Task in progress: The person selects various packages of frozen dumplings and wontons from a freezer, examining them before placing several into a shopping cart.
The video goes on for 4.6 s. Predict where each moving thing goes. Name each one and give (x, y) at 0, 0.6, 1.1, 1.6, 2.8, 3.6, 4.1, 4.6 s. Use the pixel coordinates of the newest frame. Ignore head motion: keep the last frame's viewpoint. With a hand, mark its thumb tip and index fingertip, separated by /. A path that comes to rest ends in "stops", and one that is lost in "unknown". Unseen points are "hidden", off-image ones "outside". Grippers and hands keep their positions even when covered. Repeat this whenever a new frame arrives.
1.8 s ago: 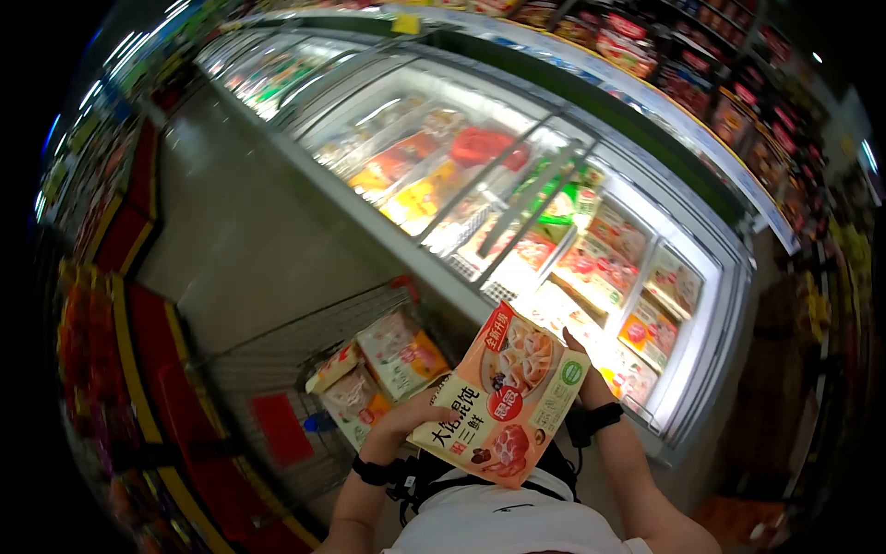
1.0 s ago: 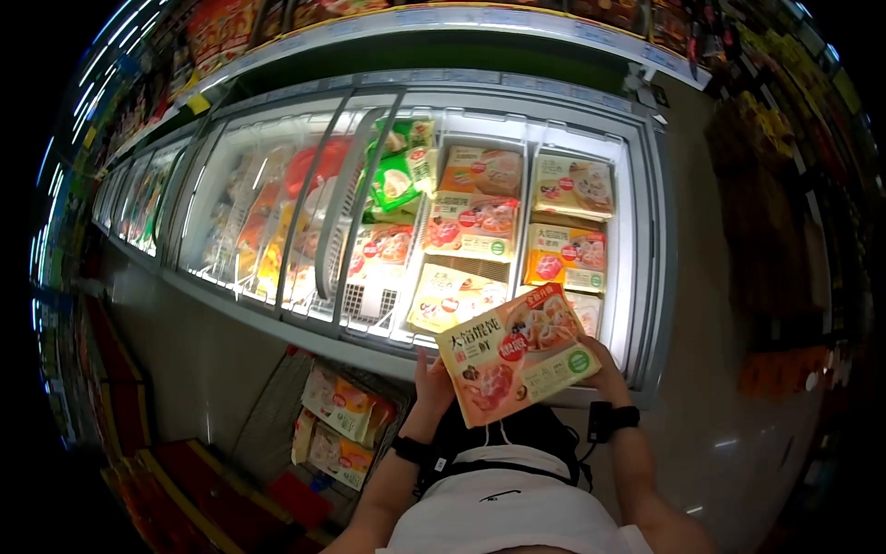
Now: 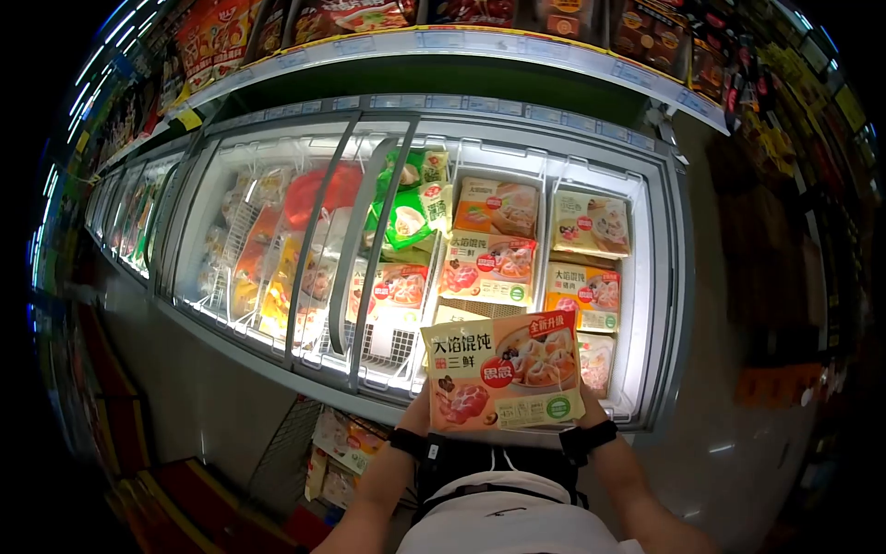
pink and cream wonton package: (503, 371) (506, 318) (505, 286) (502, 276) (508, 260) stops
left hand: (422, 357)/(450, 356) (448, 315)/(468, 316) (451, 251)/(468, 263) (439, 275)/(444, 272) (287, 491)/(293, 483) (338, 453)/(347, 448) (344, 478)/(350, 475) (342, 464)/(360, 463)
right hand: (569, 369)/(553, 371) (563, 328)/(546, 331) (560, 274)/(541, 276) (565, 277)/(560, 271) (395, 449)/(389, 439) (437, 487)/(432, 480) (362, 450)/(371, 438) (366, 447)/(375, 430)

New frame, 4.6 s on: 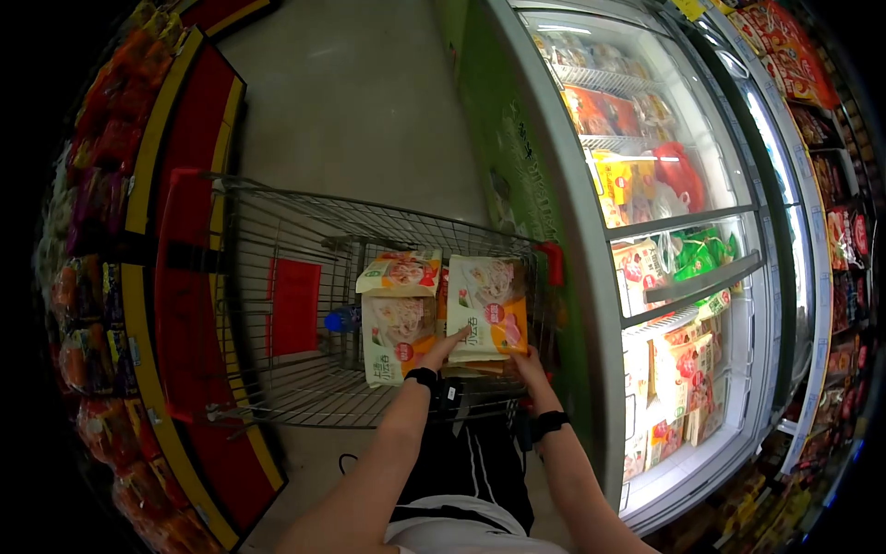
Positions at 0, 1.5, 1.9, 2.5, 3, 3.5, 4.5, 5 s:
cream and orange small-wonton package: (487, 306) (726, 491) (717, 505) (713, 518) (703, 526) (700, 527) (692, 469) (679, 501)
left hand: (467, 326)/(459, 334) (713, 464)/(735, 428) (744, 478)/(752, 440) (747, 477)/(738, 465) (738, 488)/(728, 479) (738, 488)/(729, 477) (682, 473)/(675, 462) (695, 484)/(684, 482)
right hand: (511, 346)/(523, 340) (732, 495)/(702, 480) (721, 510)/(697, 504) (710, 524)/(693, 519) (699, 531)/(685, 529) (695, 534)/(685, 533) (693, 493)/(691, 477) (708, 504)/(700, 488)

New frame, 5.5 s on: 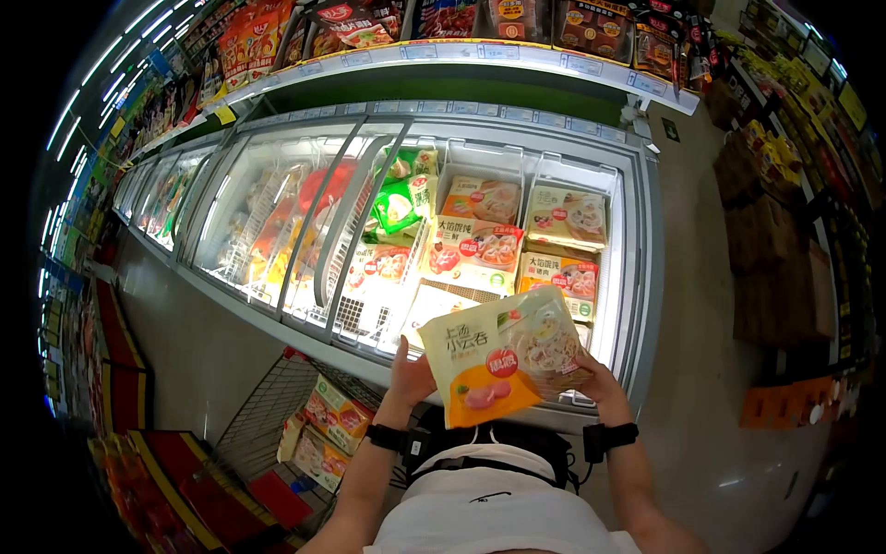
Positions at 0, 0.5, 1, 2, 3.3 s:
cream and orange small-wonton package: (501, 356) (513, 341) (531, 339) (515, 383) (549, 339)
left hand: (402, 333)/(448, 336) (465, 344)/(474, 339) (489, 343)/(486, 327) (471, 376)/(478, 372) (514, 335)/(513, 320)
right hand: (577, 352)/(559, 339) (567, 348)/(558, 341) (582, 359)/(577, 350) (572, 385)/(559, 395) (588, 346)/(582, 350)

